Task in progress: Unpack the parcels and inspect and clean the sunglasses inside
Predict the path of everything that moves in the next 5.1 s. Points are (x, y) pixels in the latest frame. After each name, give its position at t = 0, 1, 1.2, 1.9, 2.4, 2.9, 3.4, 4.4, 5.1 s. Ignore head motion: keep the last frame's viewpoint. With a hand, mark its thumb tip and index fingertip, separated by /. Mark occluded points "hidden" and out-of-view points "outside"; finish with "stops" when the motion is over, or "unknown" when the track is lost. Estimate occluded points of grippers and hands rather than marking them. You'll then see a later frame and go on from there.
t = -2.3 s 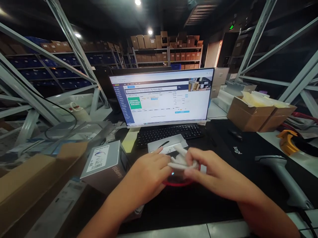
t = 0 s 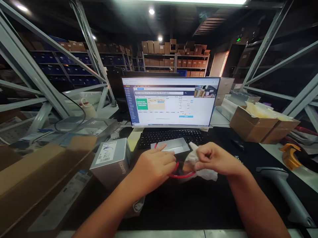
red-framed sunglasses: (181, 171) (176, 147) (187, 160) (183, 157) (184, 157) (178, 150) (188, 141) (168, 143) (178, 150)
small cleaning cloth: (192, 159) (183, 156) (198, 147) (192, 144) (193, 147) (186, 159) (197, 141) (205, 129) (179, 159)
left hand: (175, 167)/(174, 170) (175, 162)/(174, 158) (182, 167)/(184, 163) (182, 165)/(184, 161) (181, 165)/(185, 159) (176, 161)/(178, 164) (166, 155)/(171, 139) (158, 150)/(161, 138) (175, 158)/(172, 148)
right hand: (190, 169)/(209, 163) (173, 162)/(191, 173) (192, 147)/(206, 156) (191, 141)/(202, 153) (193, 145)/(205, 156) (173, 163)/(189, 181) (188, 149)/(201, 145) (210, 127)/(210, 133) (175, 158)/(195, 170)

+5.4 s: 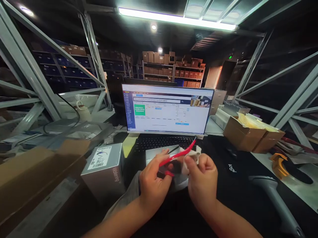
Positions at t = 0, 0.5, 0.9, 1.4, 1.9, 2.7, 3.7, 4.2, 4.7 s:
red-framed sunglasses: (175, 164) (173, 156) (171, 159) (172, 162) (167, 163) (167, 165) (176, 183) (169, 173) (167, 168)
small cleaning cloth: (191, 161) (187, 155) (190, 144) (176, 166) (182, 164) (205, 135) (188, 186) (194, 182) (177, 173)
left hand: (170, 166)/(170, 156) (165, 162)/(169, 150) (162, 163)/(170, 150) (164, 166)/(173, 159) (158, 163)/(165, 152) (158, 163)/(165, 152) (171, 175)/(178, 172) (153, 163)/(162, 156) (160, 164)/(169, 153)
right hand: (184, 159)/(200, 176) (188, 146)/(202, 158) (193, 148)/(206, 157) (173, 170)/(188, 176) (180, 171)/(189, 168) (210, 138)/(215, 136) (179, 193)/(196, 188) (186, 186)/(203, 177) (181, 178)/(185, 180)

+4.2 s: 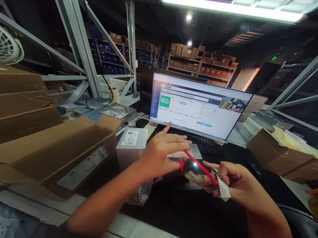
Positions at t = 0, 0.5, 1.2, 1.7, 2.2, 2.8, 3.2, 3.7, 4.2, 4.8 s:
red-framed sunglasses: (195, 170) (190, 164) (199, 148) (211, 167) (213, 166) (185, 136) (207, 135) (268, 126) (264, 116) (252, 117)
small cleaning cloth: (222, 187) (204, 170) (194, 172) (209, 151) (210, 148) (220, 158) (226, 164) (233, 170) stops
narrow white protective strip: hidden hidden hidden hidden hidden (198, 186) (201, 178) (204, 169) (194, 158) (189, 153)
left hand: (181, 155)/(192, 151) (184, 158)/(196, 149) (191, 160)/(192, 154) (195, 164)/(201, 163) (196, 165)/(204, 165) (196, 154)/(191, 149) (208, 176)/(200, 142) (198, 167)/(201, 172) (188, 151)/(193, 155) (190, 153)/(188, 144)
right hand: (211, 188)/(231, 185) (203, 178)/(208, 181) (189, 174)/(198, 180) (228, 156)/(236, 163) (227, 155)/(230, 157) (222, 161)/(220, 150) (230, 153)/(220, 146) (269, 145)/(264, 147) (272, 144)/(261, 146) (260, 144)/(251, 146)

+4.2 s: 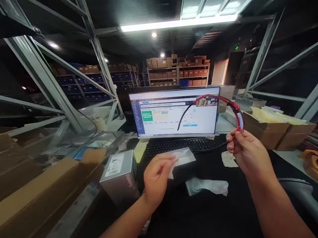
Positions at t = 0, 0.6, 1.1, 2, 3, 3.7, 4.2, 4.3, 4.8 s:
red-framed sunglasses: (223, 108) (216, 111) (212, 114) (209, 117) (203, 123) (189, 142) (193, 147) (191, 149) (204, 139)
narrow white protective strip: (172, 167) (172, 163) (164, 168) (158, 175) (161, 173) (156, 173) (171, 177) (176, 172) (197, 149)
left hand: (169, 162)/(175, 164) (175, 162)/(173, 153) (170, 151)/(167, 152) (167, 150)/(164, 153) (162, 150)/(167, 153) (160, 152)/(161, 153) (174, 163)/(172, 162) (173, 162)/(171, 162) (181, 170)/(183, 169)
right hand: (235, 131)/(231, 134) (227, 134)/(225, 137) (225, 138)/(224, 139) (224, 141)/(222, 142) (214, 142)/(213, 146) (204, 151)/(205, 156) (208, 152)/(210, 157) (207, 157)/(208, 161) (218, 139)/(219, 138)

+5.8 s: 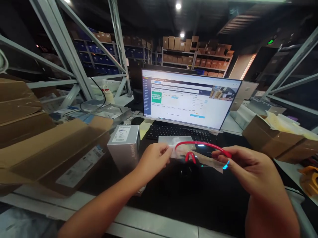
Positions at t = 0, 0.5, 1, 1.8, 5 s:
red-framed sunglasses: (200, 154) (191, 141) (181, 146) (174, 156) hidden
translucent plastic sleeve: (173, 151) (164, 150) (154, 148) (171, 155) hidden
grey drawstring pouch: (140, 190) (140, 190) (140, 190) (140, 190) (192, 189)
right hand: (218, 158)/(215, 156) (207, 145)/(206, 147) (190, 148)/(192, 153) (185, 156)/(181, 161) unknown

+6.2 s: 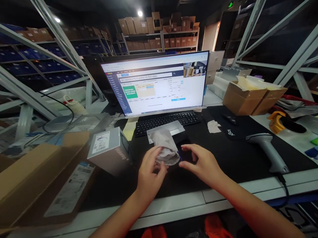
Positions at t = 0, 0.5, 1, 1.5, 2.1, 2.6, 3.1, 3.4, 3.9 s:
grey drawstring pouch: (166, 147) (166, 149) (167, 148) (165, 147) (157, 159) (159, 157) (158, 157) (159, 157) (162, 154)
left hand: (162, 161)/(163, 148) (159, 163)/(162, 158) (160, 164)/(162, 160) (168, 161)/(165, 151) (180, 136)/(180, 141) (179, 135)/(177, 140) (182, 136)/(180, 135) (180, 133)/(183, 142) (170, 128)/(171, 139)
right hand: (180, 161)/(180, 148) (184, 161)/(190, 160) (183, 180)/(188, 177) (191, 159)/(192, 160) (182, 135)/(183, 136) (184, 130)/(184, 132) (184, 129)/(182, 133) (184, 132)/(182, 136) (182, 126)/(180, 130)

